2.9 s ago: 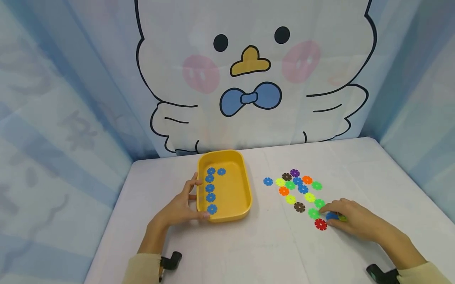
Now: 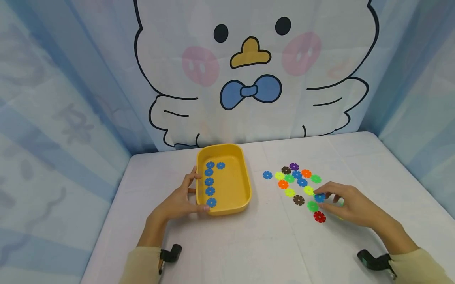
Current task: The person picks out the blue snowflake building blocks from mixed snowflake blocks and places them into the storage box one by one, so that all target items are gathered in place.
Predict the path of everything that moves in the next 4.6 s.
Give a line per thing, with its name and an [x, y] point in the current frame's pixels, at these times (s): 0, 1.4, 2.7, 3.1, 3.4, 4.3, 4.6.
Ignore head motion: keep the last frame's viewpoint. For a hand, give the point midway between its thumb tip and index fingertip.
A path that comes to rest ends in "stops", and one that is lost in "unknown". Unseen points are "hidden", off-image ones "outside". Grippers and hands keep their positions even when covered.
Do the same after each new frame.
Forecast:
blue snowflake block: [320, 197] [280, 174] [239, 162] [233, 160] [227, 161] [221, 167] [219, 168]
right hand: [316, 200] [278, 177] [237, 163] [231, 162] [226, 163] [220, 168] [218, 170]

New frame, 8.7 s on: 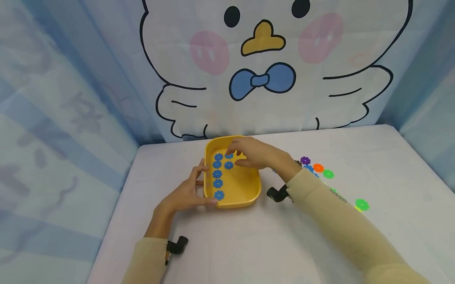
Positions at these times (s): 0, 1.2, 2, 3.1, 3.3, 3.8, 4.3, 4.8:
right hand: [232, 161] [282, 164] [308, 172] [312, 177] [311, 177] stops

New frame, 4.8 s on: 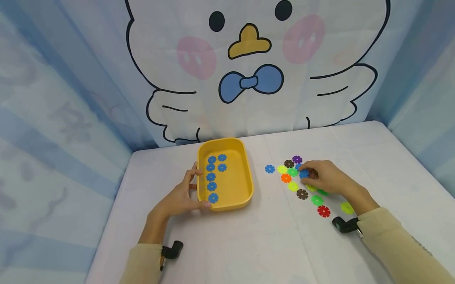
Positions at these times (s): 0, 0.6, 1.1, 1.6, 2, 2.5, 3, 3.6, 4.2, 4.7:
blue snowflake block: [304, 174] [293, 171] [281, 161] [273, 157] [264, 151] [255, 152] [243, 153] [229, 158] [224, 166] [223, 172]
right hand: [300, 177] [290, 174] [278, 165] [270, 161] [262, 155] [253, 156] [240, 156] [227, 161] [222, 169] [221, 176]

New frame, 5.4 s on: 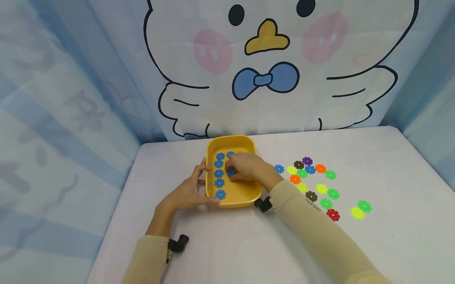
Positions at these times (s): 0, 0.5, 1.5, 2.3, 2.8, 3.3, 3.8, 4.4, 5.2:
right hand: [229, 176] [229, 176] [230, 172] [255, 168] [268, 170] [283, 174] [298, 171] [306, 168] [311, 170]

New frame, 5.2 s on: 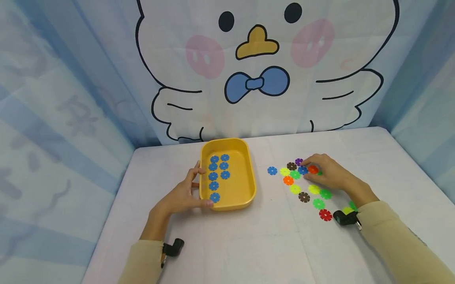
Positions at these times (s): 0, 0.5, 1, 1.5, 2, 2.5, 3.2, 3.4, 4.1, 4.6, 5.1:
blue snowflake block: [303, 170] [303, 171] [304, 171] [305, 170] [306, 173] [309, 171] [309, 177] [306, 175] [293, 168] [282, 167] [273, 165]
right hand: [303, 171] [303, 171] [303, 172] [302, 172] [302, 175] [303, 173] [304, 180] [302, 179] [290, 172] [279, 170] [269, 169]

